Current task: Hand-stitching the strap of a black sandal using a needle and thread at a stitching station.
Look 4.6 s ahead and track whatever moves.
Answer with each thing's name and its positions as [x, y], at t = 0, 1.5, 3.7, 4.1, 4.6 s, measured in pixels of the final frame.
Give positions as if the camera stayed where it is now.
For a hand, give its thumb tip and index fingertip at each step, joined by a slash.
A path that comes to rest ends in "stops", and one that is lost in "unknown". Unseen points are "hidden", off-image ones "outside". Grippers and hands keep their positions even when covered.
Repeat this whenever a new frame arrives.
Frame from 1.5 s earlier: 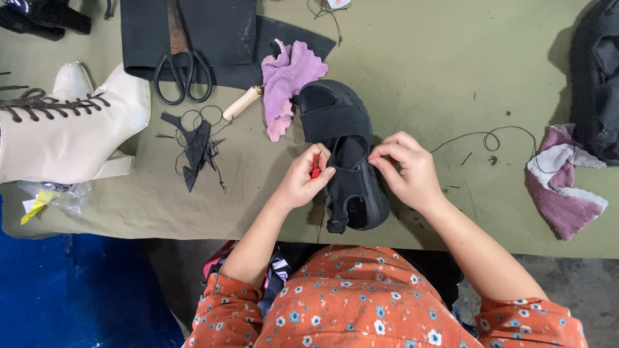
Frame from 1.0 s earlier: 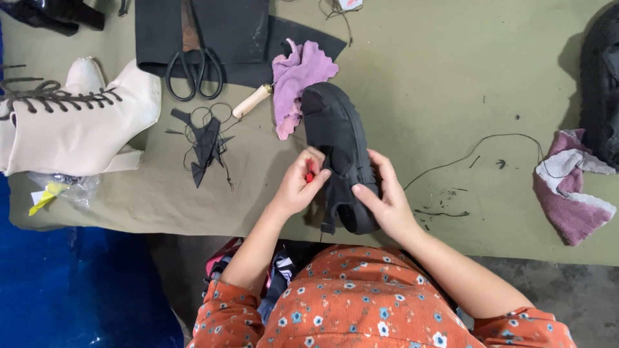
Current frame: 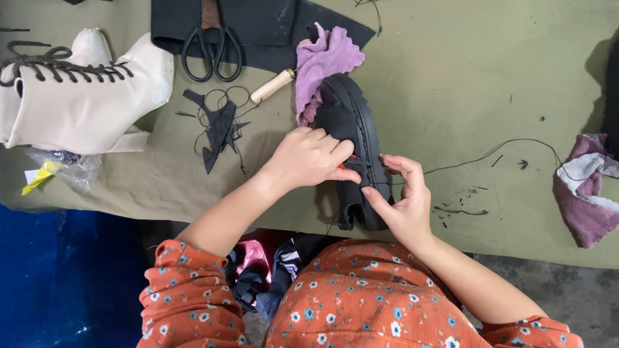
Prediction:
black strappy sandal: [352, 153] [360, 152] [388, 139] stops
red thread snips: [346, 162] hidden [478, 63] stops
long black thread: [474, 160] [474, 160] [474, 160] [474, 160] [347, 187]
left hand: [360, 180]/[336, 153] [367, 172]/[345, 153] [399, 147]/[394, 138] [370, 234]/[366, 234] [295, 184]/[298, 186]
right hand: [366, 188]/[390, 161] [377, 162]/[379, 159] unknown

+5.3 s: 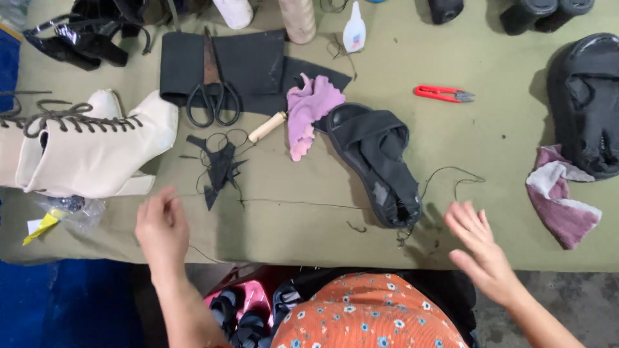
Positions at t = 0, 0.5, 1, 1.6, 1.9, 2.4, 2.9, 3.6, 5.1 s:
wooden-handled stitching awl: [268, 127] [278, 114] [406, 195] [356, 165] [390, 177] [393, 181] [369, 177] [368, 184] [383, 185]
left hand: [177, 199]/[177, 195] [267, 126]/[272, 103] [395, 193]/[422, 170] [376, 171]/[378, 152] [392, 176]/[397, 166] [397, 177]/[394, 171] [379, 177]/[386, 163] [379, 181]/[376, 177] [391, 167]/[382, 178]
right hand: [449, 258]/[438, 228] [402, 204]/[421, 161] [428, 175]/[425, 158] [418, 176]/[413, 164] [402, 185]/[413, 157] [401, 189]/[411, 157] [401, 190]/[414, 156] [406, 189]/[419, 152] [396, 215]/[403, 197]

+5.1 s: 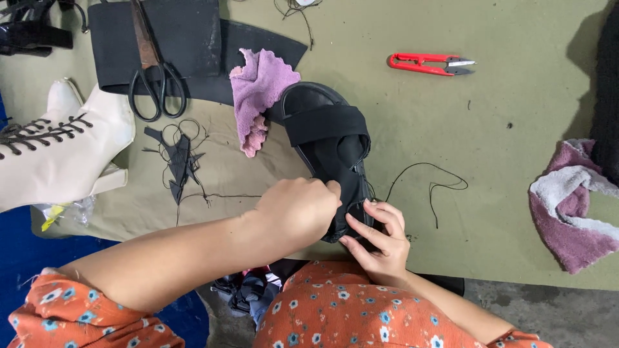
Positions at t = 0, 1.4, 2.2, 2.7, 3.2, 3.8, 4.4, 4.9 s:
black strappy sandal: [332, 158] [325, 157] [321, 160] stops
wooden-handled stitching awl: [335, 196] hidden hidden hidden hidden [328, 189] [328, 186] [329, 183]
left hand: [325, 193]/[322, 199] [331, 181]/[333, 189] [329, 191]/[326, 190] [335, 194]/[325, 211] [332, 187]/[323, 203] [332, 198]/[318, 201] [328, 188]/[328, 194] [335, 184]/[327, 187]

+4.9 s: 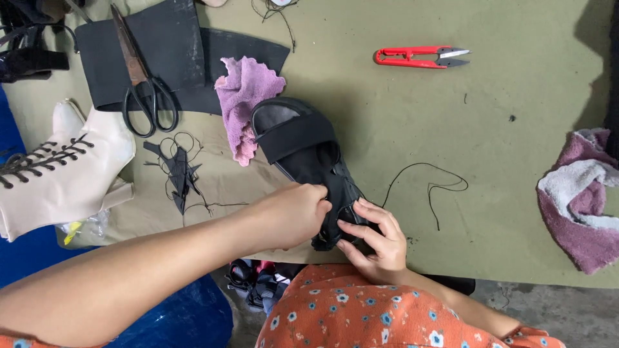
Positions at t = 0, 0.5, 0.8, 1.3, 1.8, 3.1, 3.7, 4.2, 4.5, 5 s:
black strappy sandal: [309, 169] [310, 165] [310, 165] [311, 167] [312, 166] [306, 211] [314, 210] stops
wooden-handled stitching awl: [317, 200] [318, 198] [319, 197] hidden hidden [316, 241] [319, 241] [318, 242] [317, 243] [322, 240]
long black thread: [420, 163] [420, 163] [420, 163] [420, 163] [420, 163] [420, 163] [412, 192] [417, 201] [404, 168] [369, 198]
left hand: [323, 201]/[318, 202] [326, 200]/[313, 219] [321, 202]/[311, 214] [325, 201]/[313, 219] [337, 197]/[318, 218] [321, 245]/[309, 246] [317, 240]/[309, 247] [321, 245]/[310, 243] [318, 244]/[318, 240] [324, 243]/[320, 239]
right hand: [340, 239]/[341, 226] [341, 236]/[342, 223] [340, 237]/[342, 224] [341, 237]/[343, 224] [343, 236]/[345, 223] [356, 254]/[364, 221] [398, 211]/[392, 215] [408, 211]/[413, 214] [392, 194]/[389, 187] [363, 204]/[368, 203]

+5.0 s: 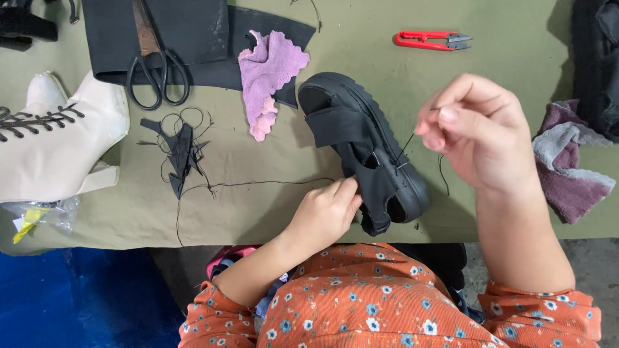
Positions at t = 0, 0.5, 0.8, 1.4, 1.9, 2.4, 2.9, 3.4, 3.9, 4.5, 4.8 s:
black strappy sandal: [363, 153] [364, 157] [367, 160] [368, 160] [368, 156] [366, 157] [375, 153] stops
wooden-handled stitching awl: [355, 193] [355, 194] [357, 196] [358, 196] [364, 196] [350, 207] [340, 215] [338, 198] [325, 204] [314, 229] [319, 232]
long black thread: [411, 138] [414, 157] [416, 164] [419, 157] [457, 144] [457, 144] [465, 144] [419, 161] [376, 177] [374, 183] [365, 184]
left hand: [356, 196]/[352, 193] [362, 205]/[356, 193] [365, 206]/[360, 193] [368, 204]/[363, 194] [370, 203]/[366, 189] [350, 204]/[364, 178] [336, 223]/[350, 187] [336, 204]/[352, 173] [323, 212]/[338, 189] [313, 239]/[328, 218] [318, 240]/[334, 219]
right hand: [438, 110]/[439, 112] [419, 163]/[421, 145] [424, 174]/[425, 150] [427, 168]/[419, 141] [404, 204]/[403, 164] [389, 203]/[402, 169] [401, 191]/[423, 137] [421, 166]/[424, 159] [381, 177]/[383, 172] [384, 182]/[380, 180] [380, 183]/[373, 184]

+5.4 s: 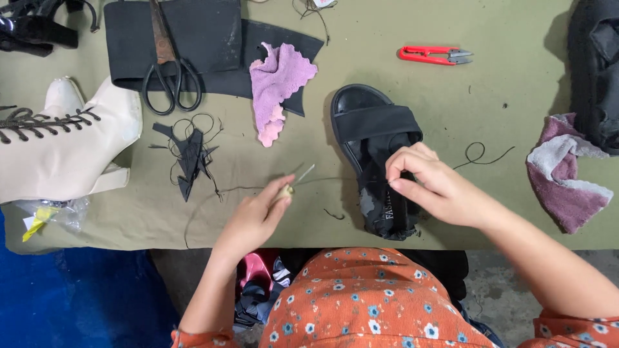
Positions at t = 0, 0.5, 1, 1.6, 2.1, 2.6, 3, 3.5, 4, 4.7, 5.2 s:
wooden-handled stitching awl: [283, 192] [292, 169] [288, 183] stops
long black thread: [385, 181] [411, 132] [357, 167] [332, 184] [332, 184] [443, 190] [470, 209] [468, 208] [483, 190] [416, 191] [415, 210]
left hand: [287, 203]/[296, 180] [298, 175]/[295, 154] [353, 191]/[343, 141] [162, 153]/[121, 141] [251, 102]/[191, 77] [421, 139]/[411, 133] [416, 136]/[400, 133] [417, 137]/[401, 134] [368, 152]/[373, 144] [372, 192]/[369, 190] [331, 184]/[336, 189]
right hand: [393, 182]/[394, 187] [445, 101]/[452, 68] unknown

